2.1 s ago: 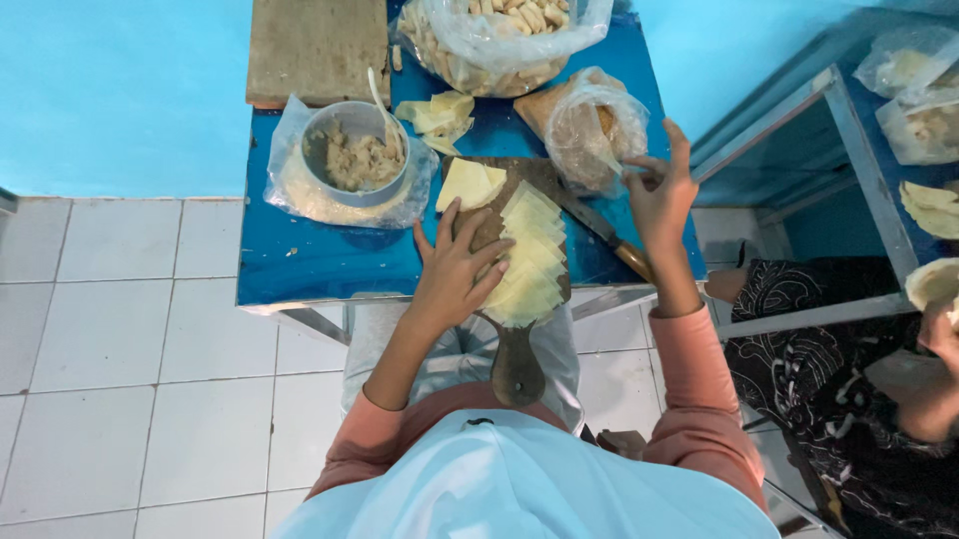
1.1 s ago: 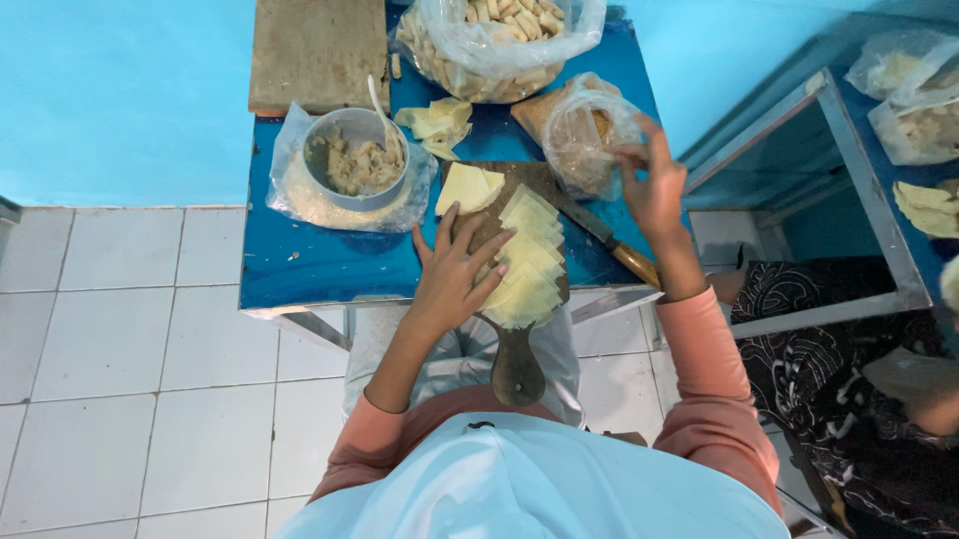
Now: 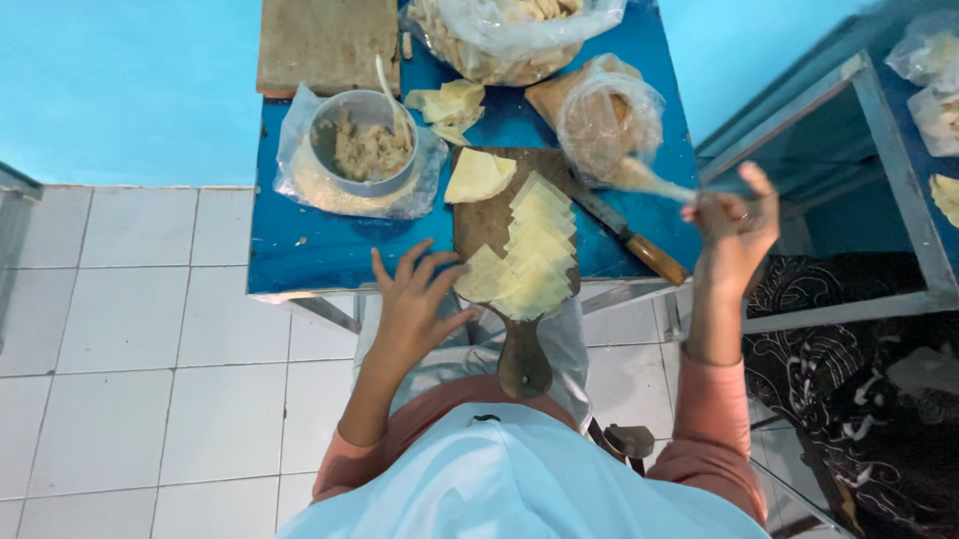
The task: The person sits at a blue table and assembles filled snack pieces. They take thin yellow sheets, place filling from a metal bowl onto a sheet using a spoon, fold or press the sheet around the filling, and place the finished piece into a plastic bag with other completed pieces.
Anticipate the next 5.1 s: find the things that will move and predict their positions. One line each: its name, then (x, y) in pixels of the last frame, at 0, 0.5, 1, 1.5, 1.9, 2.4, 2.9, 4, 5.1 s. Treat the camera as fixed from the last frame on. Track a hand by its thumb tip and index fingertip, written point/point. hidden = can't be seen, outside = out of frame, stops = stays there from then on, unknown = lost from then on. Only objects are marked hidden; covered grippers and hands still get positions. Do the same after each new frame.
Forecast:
white plastic spoon: (659, 184) (524, 271) (517, 276) (513, 275) (510, 271) (513, 273) (655, 142) (618, 141) (618, 141)
left hand: (473, 315)/(464, 273) (467, 305)/(470, 286) (467, 298)/(469, 294) (464, 297)/(469, 289) (465, 298)/(469, 293) (464, 300)/(470, 292) (464, 295)/(464, 268) (469, 290)/(471, 280) (474, 295)/(476, 285)
right hand: (706, 197)/(746, 169) (576, 272)/(600, 235) (567, 291)/(588, 274) (564, 290)/(579, 281) (563, 287)/(573, 280) (572, 295)/(578, 288) (694, 161)/(717, 130) (513, 279)/(529, 240) (491, 300)/(487, 256)

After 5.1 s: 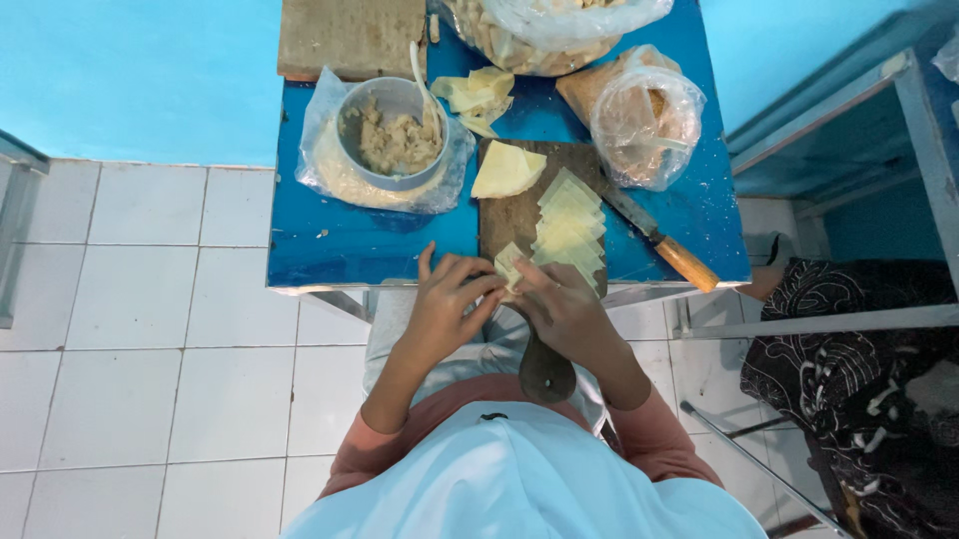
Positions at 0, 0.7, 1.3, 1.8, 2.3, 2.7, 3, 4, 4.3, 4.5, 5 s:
thin yellow pastry wrapper: (511, 269) (511, 267) (510, 264) (508, 263) (511, 262) (514, 259) (509, 259) (514, 236) (527, 247) (527, 250) outside
left hand: (499, 295)/(502, 286) (497, 280)/(501, 270) (498, 291)/(497, 279) (500, 284)/(500, 276) (494, 275)/(503, 268) (502, 268)/(502, 260) (499, 273)/(502, 255) (508, 252)/(503, 214) (518, 257)/(508, 214) (520, 261)/(510, 220) (506, 268)/(491, 229)
right hand: (516, 302)/(517, 258) (516, 282)/(531, 227) (516, 286)/(517, 243) (514, 286)/(514, 236) (519, 271)/(519, 210) (522, 269)/(520, 230) (520, 271)/(525, 228) (520, 246)/(532, 204) (541, 255)/(547, 189) (540, 261)/(544, 191) (669, 16)/outside

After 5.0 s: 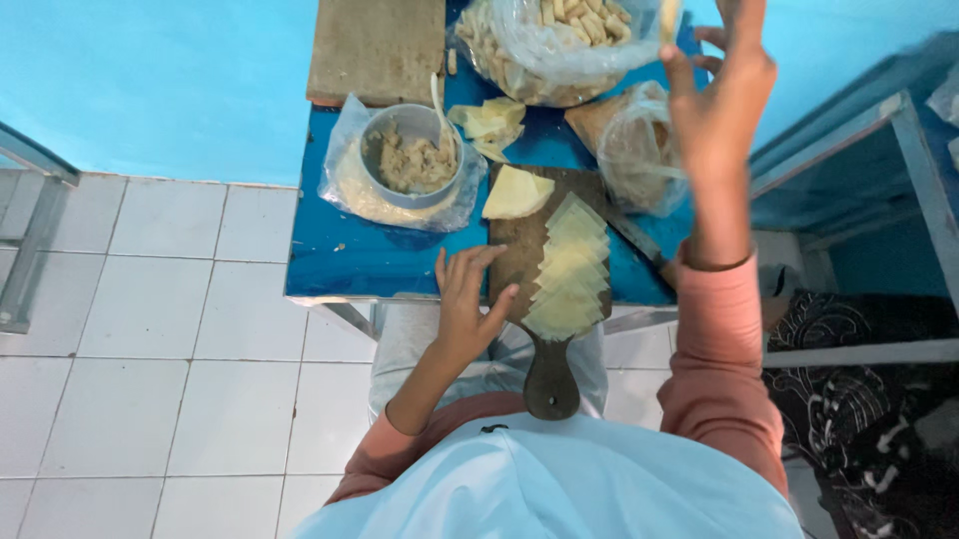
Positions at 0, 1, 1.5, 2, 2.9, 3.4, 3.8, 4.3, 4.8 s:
torn pale yellow wrapper piece: hidden (520, 184) (556, 260) (557, 288) (549, 303) (523, 290) (539, 219) (501, 153) (501, 153)
left hand: (513, 286)/(500, 247) (505, 266)/(500, 242) (545, 274)/(556, 253) (550, 294)/(556, 286) (533, 297)/(544, 291) (520, 287)/(532, 282) (503, 275)/(502, 248) (494, 271)/(496, 248) (520, 304)/(515, 278)
right hand: (669, 56)/outside (540, 191)/(551, 138) (584, 282)/(592, 231) (632, 291)/(589, 247) (550, 301)/(627, 218) (556, 306)/(627, 239) (564, 221)/(581, 168) (544, 125)/(543, 79) (683, 170)/(713, 137)

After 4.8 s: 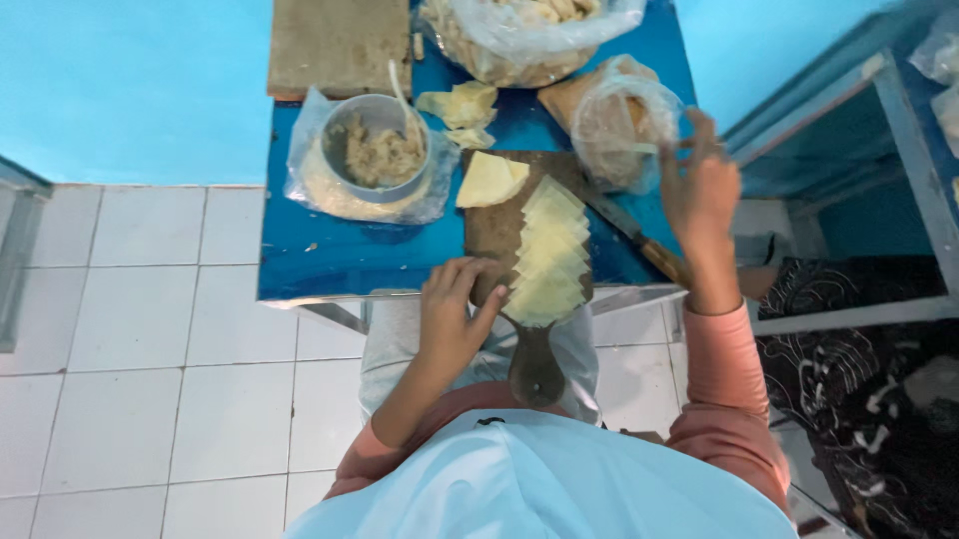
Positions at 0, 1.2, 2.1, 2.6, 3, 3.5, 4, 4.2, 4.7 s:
white plastic spoon: (637, 147) (655, 146) (573, 302) (565, 315) (697, 153) (629, 138) (691, 180) (604, 269) (568, 311)
left hand: (500, 293)/(493, 267) (526, 306)/(513, 289) (523, 306)/(517, 281) (521, 306)/(516, 282) (521, 307)/(517, 285) stops
right hand: (659, 145)/(687, 109) (704, 150)/(726, 117) (620, 322)/(627, 313) (611, 357)/(614, 358) (733, 173)/(777, 150) (672, 135)/(702, 98) (748, 189)/(788, 164) (657, 265)/(683, 229) (611, 347)/(628, 351)

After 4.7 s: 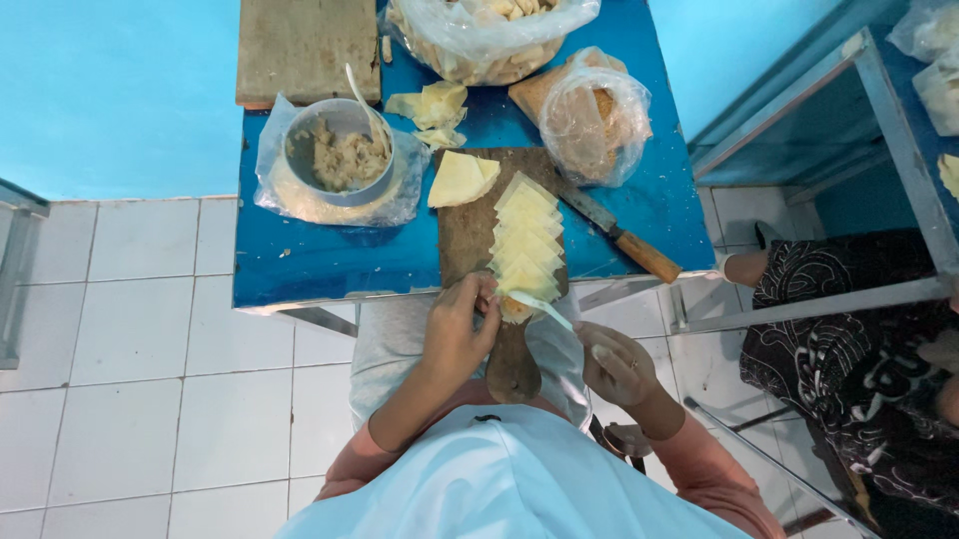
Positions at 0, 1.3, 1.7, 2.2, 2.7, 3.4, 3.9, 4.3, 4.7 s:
white plastic spoon: (542, 307) (618, 173) stops
thin yellow pastry wrapper: (520, 301) (531, 297) (534, 297) (523, 292) (517, 302) (519, 293) (520, 289) (520, 279) (519, 276)
left hand: (495, 300)/(490, 288) (511, 302)/(511, 288) (513, 312)/(519, 298) (509, 313)/(511, 293) (501, 321)/(512, 304) (505, 304)/(511, 291) (508, 311)/(508, 301) (506, 296)/(512, 289) (509, 286)/(512, 279)
right hand: (586, 340)/(599, 344) (543, 323)/(570, 283) (546, 315)/(581, 286) (520, 318)/(543, 287) (522, 323)/(528, 298) (527, 303)/(547, 274) (525, 307)/(530, 278) (531, 292)/(531, 264) (530, 290)/(527, 264)

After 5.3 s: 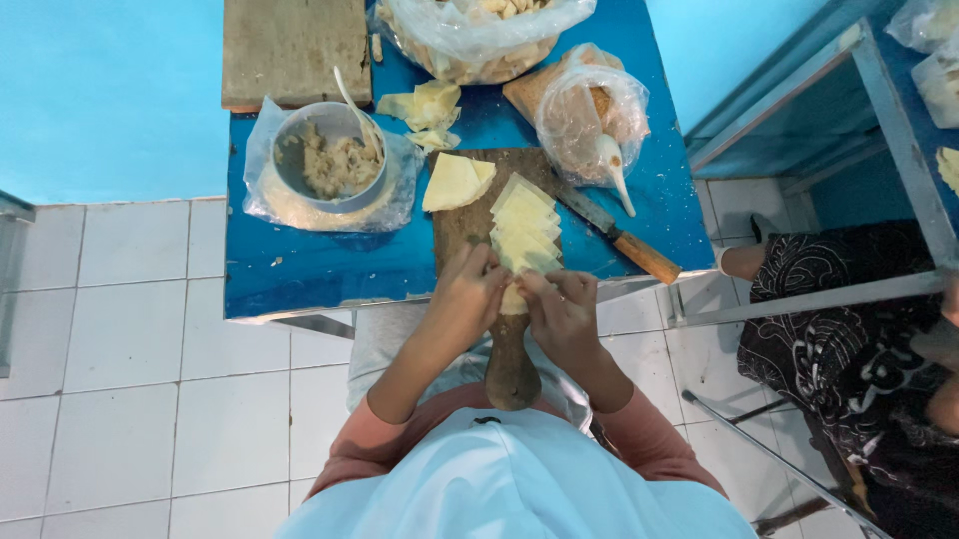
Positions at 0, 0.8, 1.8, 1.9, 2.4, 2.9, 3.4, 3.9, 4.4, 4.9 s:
white plastic spoon: (616, 174) (616, 174) (616, 171) (616, 171) (606, 143) (600, 136) (595, 114) (624, 132) (607, 142) (657, 156)
thin yellow pastry wrapper: (514, 275) (538, 278) (622, 49) stops
left hand: (502, 286)/(505, 277) (491, 275)/(471, 237) (480, 282)/(467, 246) (481, 282)/(469, 246) (488, 284)/(477, 252) (489, 288)/(482, 257) (492, 289)/(485, 260) (489, 292)/(484, 265) (498, 304)/(485, 270) (497, 302)/(491, 289)
right hand: (523, 289)/(525, 273) (549, 290)/(541, 227) (619, 190)/(641, 148) (617, 190)/(642, 147) (632, 135)/(648, 104) (598, 146)/(605, 91) (608, 128)/(606, 91) (664, 125)/(685, 86) (637, 136)/(651, 99) (702, 160)/(722, 131)

